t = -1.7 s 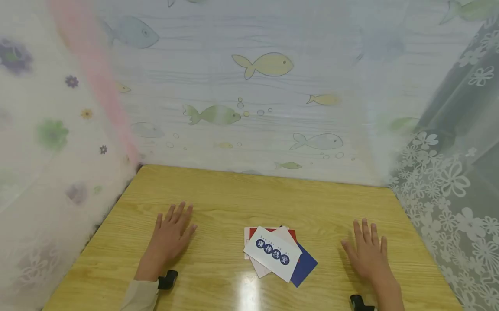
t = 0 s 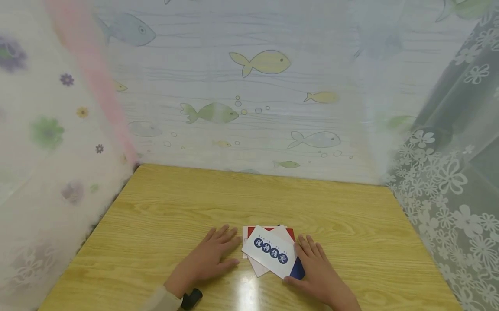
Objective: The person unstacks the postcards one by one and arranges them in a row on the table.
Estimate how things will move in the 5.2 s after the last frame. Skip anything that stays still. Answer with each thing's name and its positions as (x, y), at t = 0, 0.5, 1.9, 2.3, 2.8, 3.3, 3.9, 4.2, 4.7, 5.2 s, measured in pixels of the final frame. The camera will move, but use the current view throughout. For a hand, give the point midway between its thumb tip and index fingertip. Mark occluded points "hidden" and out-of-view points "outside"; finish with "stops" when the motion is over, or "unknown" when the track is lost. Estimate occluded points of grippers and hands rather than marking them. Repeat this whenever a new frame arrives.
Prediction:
white postcard with blue circles: (271, 251) (269, 252) (263, 254) (262, 251) (261, 249) (261, 247) (260, 243) (260, 240) (260, 230) (261, 219)
left hand: (238, 249) (244, 249) (242, 248) (240, 247) (238, 246) (237, 244) (235, 240) (235, 237) (236, 228) (238, 216)
right hand: (286, 260) (285, 261) (281, 260) (281, 254) (281, 252) (282, 249) (280, 246) (281, 242) (281, 232) (281, 221)

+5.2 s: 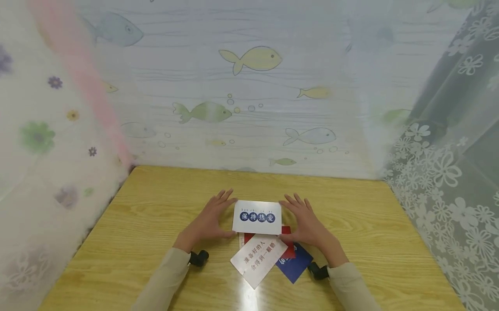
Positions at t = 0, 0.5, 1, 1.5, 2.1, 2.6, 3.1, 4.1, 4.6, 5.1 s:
white postcard with blue circles: (257, 218) (258, 205) (257, 195) stops
left hand: (234, 215) (237, 203) (237, 193) (238, 190) (238, 191) (240, 190) (239, 189) (240, 236) (241, 265) (239, 269)
right hand: (277, 219) (276, 206) (274, 197) (275, 193) (275, 192) (275, 192) (275, 191) (267, 238) (269, 251) (272, 262)

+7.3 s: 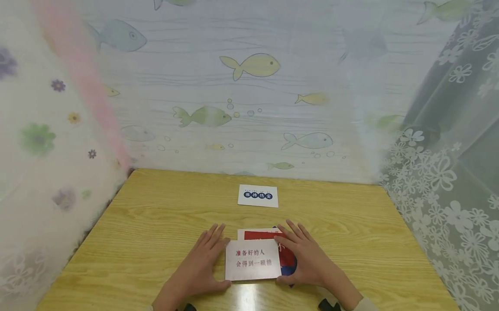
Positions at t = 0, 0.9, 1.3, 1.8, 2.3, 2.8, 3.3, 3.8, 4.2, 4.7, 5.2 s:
pale pink postcard with two lines of red text: (253, 259) (249, 253) (246, 246) (242, 238) (239, 230) (235, 219) (231, 210) (227, 202) (223, 197) (219, 189) (218, 188)
left hand: (229, 261) (224, 255) (221, 247) (218, 239) (214, 231) (211, 220) (209, 211) (205, 201) (203, 196) (200, 187) (200, 187)
right hand: (272, 259) (270, 252) (266, 245) (263, 238) (258, 230) (254, 218) (249, 209) (243, 202) (239, 198) (234, 190) (233, 190)

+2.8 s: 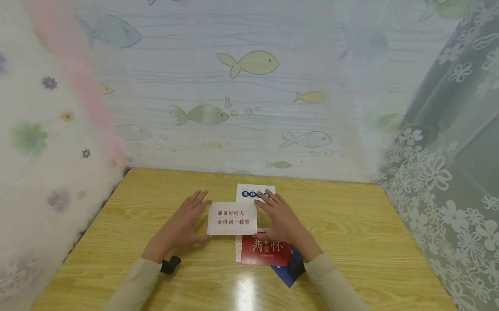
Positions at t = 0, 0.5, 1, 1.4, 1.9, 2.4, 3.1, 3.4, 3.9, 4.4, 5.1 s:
pale pink postcard with two lines of red text: (232, 219) (229, 210) (224, 201) (220, 197) (216, 188) stops
left hand: (209, 220) (206, 210) (203, 201) (200, 196) (197, 186) (197, 186) (200, 188) (199, 187) (203, 190) (225, 224) (242, 242)
right hand: (252, 218) (247, 209) (240, 201) (237, 197) (232, 189) (231, 189) (232, 190) (231, 189) (242, 187) (265, 228) (281, 246)

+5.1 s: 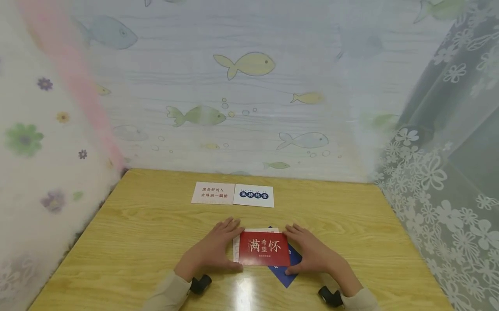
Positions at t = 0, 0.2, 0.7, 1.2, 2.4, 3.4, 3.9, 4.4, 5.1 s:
red postcard with white characters: (264, 248) (264, 248) (263, 251) (264, 250) (267, 241) (273, 232) (280, 221) (285, 208) (294, 201)
left hand: (241, 246) (241, 247) (241, 249) (241, 250) (243, 240) (250, 230) (258, 219) (265, 205) (275, 198)
right hand: (281, 250) (282, 250) (281, 252) (282, 247) (288, 245) (294, 234) (299, 224) (303, 210) (310, 204)

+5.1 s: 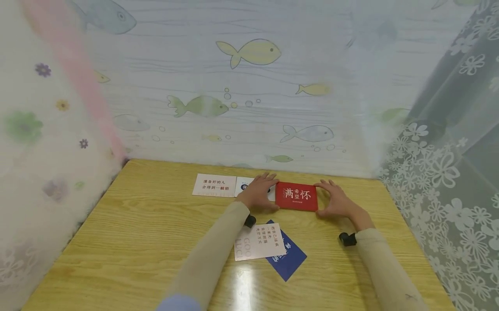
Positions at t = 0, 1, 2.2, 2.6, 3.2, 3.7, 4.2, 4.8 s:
left hand: (277, 193) (277, 190) (264, 187) (245, 223) (234, 240) stops
right hand: (312, 199) (312, 194) (304, 193) (282, 225) (271, 240) (271, 239) (272, 239) (273, 243)

